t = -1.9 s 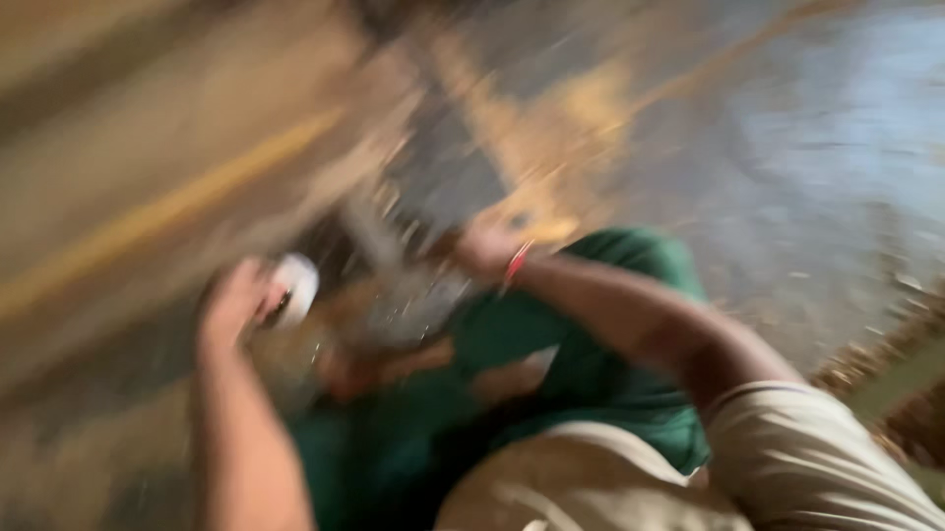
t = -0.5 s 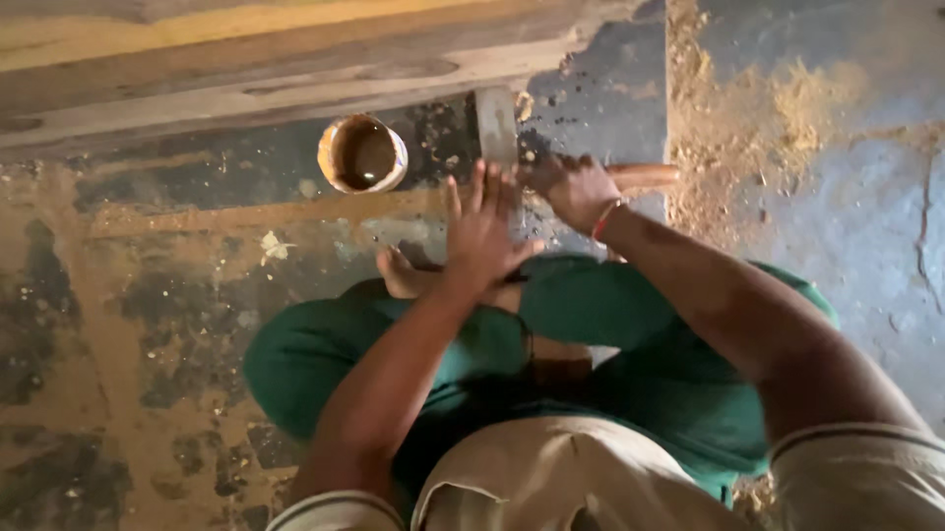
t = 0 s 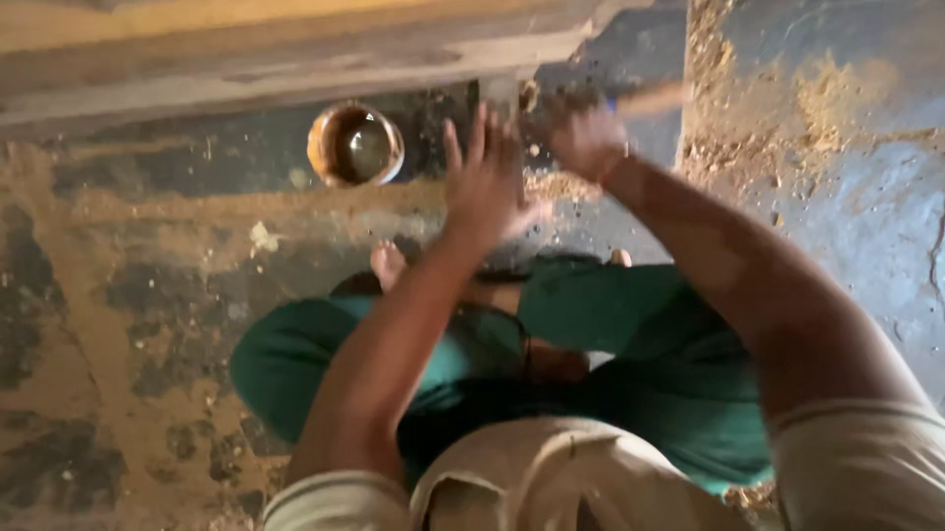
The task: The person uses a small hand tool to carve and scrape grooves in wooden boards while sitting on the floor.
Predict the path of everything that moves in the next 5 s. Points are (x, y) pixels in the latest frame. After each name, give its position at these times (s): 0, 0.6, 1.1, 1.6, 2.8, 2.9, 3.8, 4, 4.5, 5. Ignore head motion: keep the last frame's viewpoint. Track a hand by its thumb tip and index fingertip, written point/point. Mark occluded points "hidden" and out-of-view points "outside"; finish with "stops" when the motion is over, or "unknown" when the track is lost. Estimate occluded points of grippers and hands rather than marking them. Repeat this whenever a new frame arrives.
chisel with wooden handle and blue collar: (588, 118) (591, 147) (591, 177) (589, 185) (586, 164) (587, 188) (580, 151) (581, 110) (628, 204) (559, 182)
left hand: (546, 216)/(508, 131) (546, 230)/(513, 142) (549, 245)/(508, 156) (552, 241)/(511, 159) (548, 234)/(511, 155) (550, 243)/(512, 163) (534, 211)/(507, 128) (534, 171)/(491, 90) (529, 185)/(515, 171) (454, 161)/(444, 162)
right hand: (554, 148)/(517, 133) (556, 163)/(525, 148) (542, 167)/(519, 153) (545, 178)/(517, 159) (551, 162)/(518, 151) (548, 180)/(517, 171) (546, 164)/(529, 151) (545, 118)/(516, 96) (582, 203)/(560, 186) (559, 196)/(561, 171)

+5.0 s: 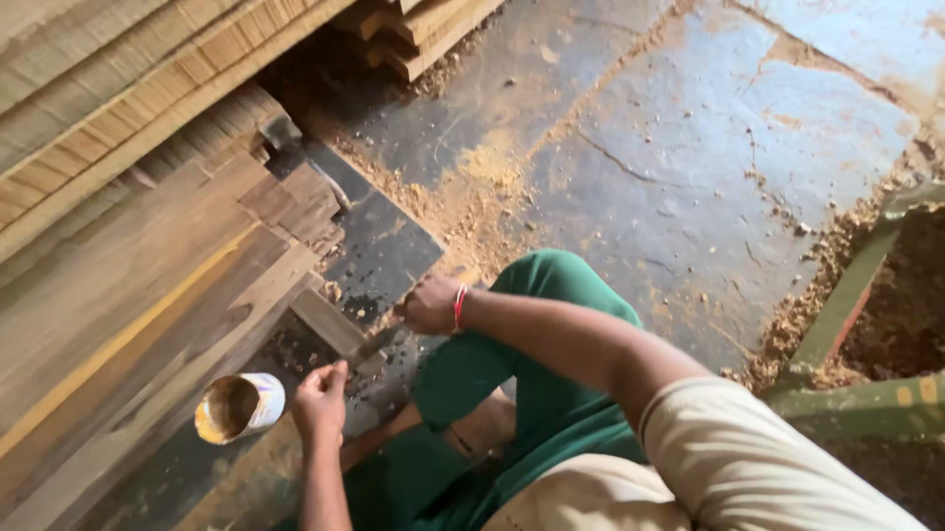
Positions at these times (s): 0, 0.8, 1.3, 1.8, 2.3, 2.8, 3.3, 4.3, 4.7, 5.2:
chisel with wooden handle and blue collar: (409, 317) (350, 326) (349, 323) (354, 324) (368, 328) (377, 299) (377, 309) (379, 305) (386, 314) (401, 294)
left hand: (337, 361)/(337, 368) (285, 378)/(281, 381) (279, 378)/(269, 375) (287, 382)/(279, 379) (300, 378)/(293, 379) (241, 362)/(245, 363) (280, 390)/(283, 391) (353, 379)/(320, 348) (334, 375)/(330, 373) (347, 357)/(345, 362)
right hand: (409, 323)/(400, 311) (386, 300)/(380, 294) (388, 301)/(379, 293) (392, 301)/(386, 297) (401, 311)/(388, 303) (402, 293)/(396, 279) (408, 296)/(402, 289) (414, 290)/(407, 283) (413, 302)/(406, 290) (427, 283)/(415, 267)

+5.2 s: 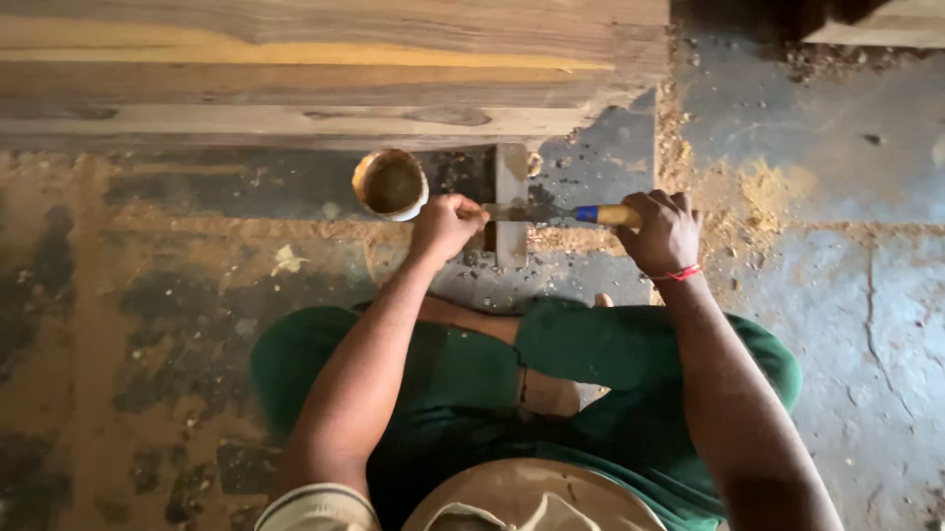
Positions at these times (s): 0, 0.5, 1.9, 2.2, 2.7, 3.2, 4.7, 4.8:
chisel with wooden handle and blue collar: (585, 214) (579, 211) (558, 206) (557, 202) (548, 203) (548, 196) (562, 185) (562, 183)
left hand: (486, 214)/(478, 214) (470, 200)/(475, 201) (464, 210)/(453, 212) (459, 203)/(453, 206) (449, 195)/(446, 193) (457, 193)/(449, 197) (463, 166)/(461, 178) (462, 168)/(461, 181)
right hand: (617, 230)/(624, 207) (612, 230)/(618, 202) (597, 224)/(606, 199) (605, 223)/(614, 196) (598, 226)/(606, 204) (597, 219)/(604, 194) (611, 212)/(619, 189) (612, 210)/(619, 188)

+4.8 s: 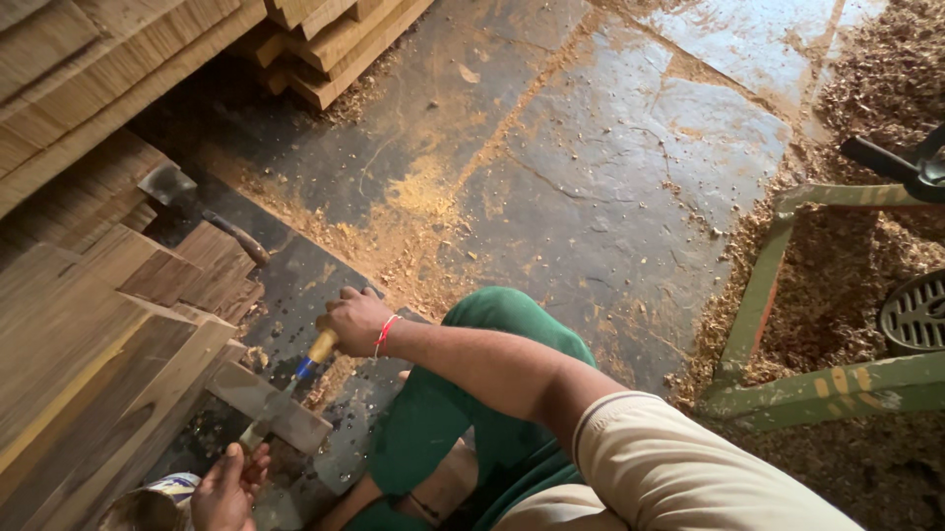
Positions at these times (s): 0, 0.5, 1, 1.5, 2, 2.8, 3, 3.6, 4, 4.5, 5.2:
chisel with wooden handle and blue collar: (303, 369) (300, 372) (303, 365) (304, 369) (301, 367) (317, 366) (304, 369) (306, 361) (296, 376) (317, 350) (317, 352)
left hand: (235, 445)/(250, 450) (232, 444)/(238, 447) (235, 447)/(239, 449) (239, 447)/(238, 455) (234, 451)/(230, 454) (254, 448)/(254, 447) (248, 455)/(249, 458) (228, 457)/(216, 461) (239, 446)/(215, 446) (327, 426)/(277, 399) (333, 416)/(267, 396)
right hand: (339, 349)/(325, 334) (338, 356)/(320, 335) (341, 350)/(325, 329) (341, 354)/(330, 333) (343, 349)/(325, 332) (348, 352)/(330, 327) (345, 352)/(328, 330) (345, 349)/(330, 328) (336, 358)/(323, 339) (347, 340)/(343, 317) (343, 335)/(344, 320)

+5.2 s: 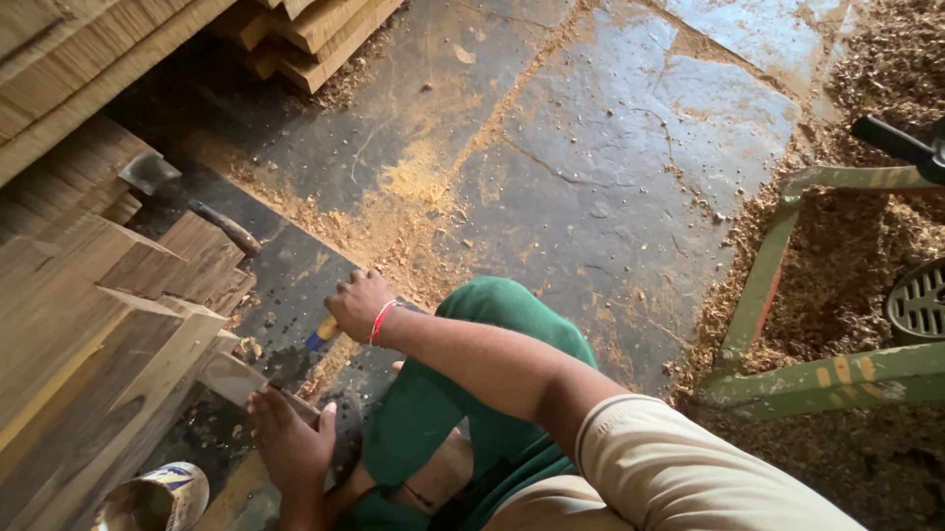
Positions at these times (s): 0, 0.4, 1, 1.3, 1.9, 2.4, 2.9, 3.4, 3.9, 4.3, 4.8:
chisel with wooden handle and blue collar: (313, 342) (303, 353) (292, 352) (287, 351) (297, 357) (322, 360) (311, 353) (198, 309) (182, 312) (271, 420) (285, 375)
left hand: (331, 407)/(263, 388) (338, 414)/(260, 402) (347, 419)/(258, 408) (346, 418)/(257, 408) (342, 429)/(264, 412) (262, 433)/(271, 428) (215, 427)/(225, 421) (42, 406)/(79, 394) (21, 420)/(86, 397) (163, 488)/(185, 471) (220, 463)/(217, 469)
right hand: (339, 324)/(340, 309) (329, 336)/(320, 316) (307, 348)/(305, 319) (300, 355)/(292, 321) (308, 362)/(298, 318) (341, 370)/(346, 324) (346, 366)/(345, 322) (515, 184)/(531, 182) (418, 215)/(416, 211) (301, 409)/(271, 384) (303, 366)/(285, 359)

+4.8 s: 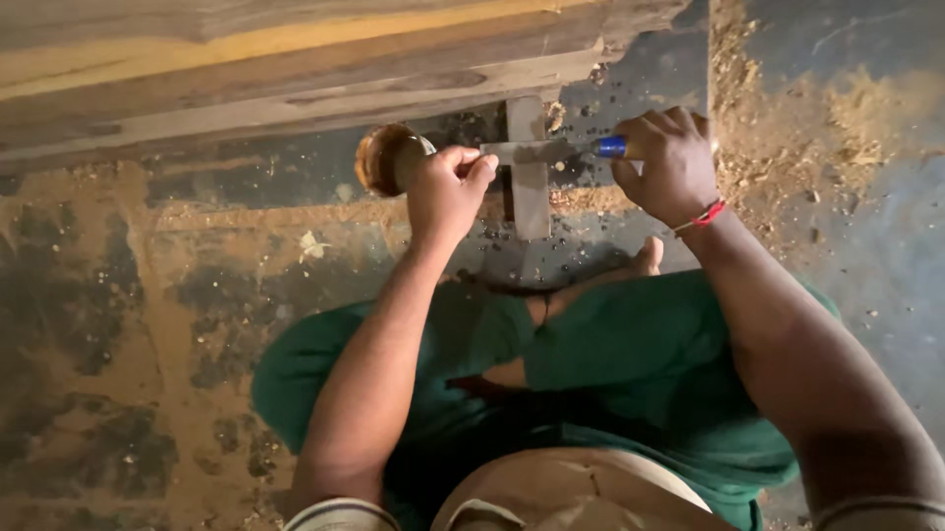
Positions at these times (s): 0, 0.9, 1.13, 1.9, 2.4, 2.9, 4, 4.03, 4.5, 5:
chisel with wooden handle and blue collar: (605, 148) (579, 164) (564, 158) (574, 162) (564, 205) (607, 199) (590, 196) (579, 193) (580, 163) (571, 123)
left hand: (491, 157)/(480, 156) (471, 165)/(458, 159) (460, 165)/(450, 160) (477, 170)/(476, 174) (465, 240)/(457, 242) (567, 278)/(542, 221) (575, 265)/(541, 200) (569, 268)/(532, 200) (549, 241)/(524, 165) (528, 211)/(506, 131)
right hand: (620, 156)/(617, 132) (596, 176)/(597, 148) (592, 174)/(583, 152) (572, 174)/(579, 171) (543, 225)/(544, 211) (567, 218)/(568, 201) (544, 217)/(536, 195) (533, 217)/(524, 194) (533, 179)/(534, 158) (521, 145)/(527, 137)

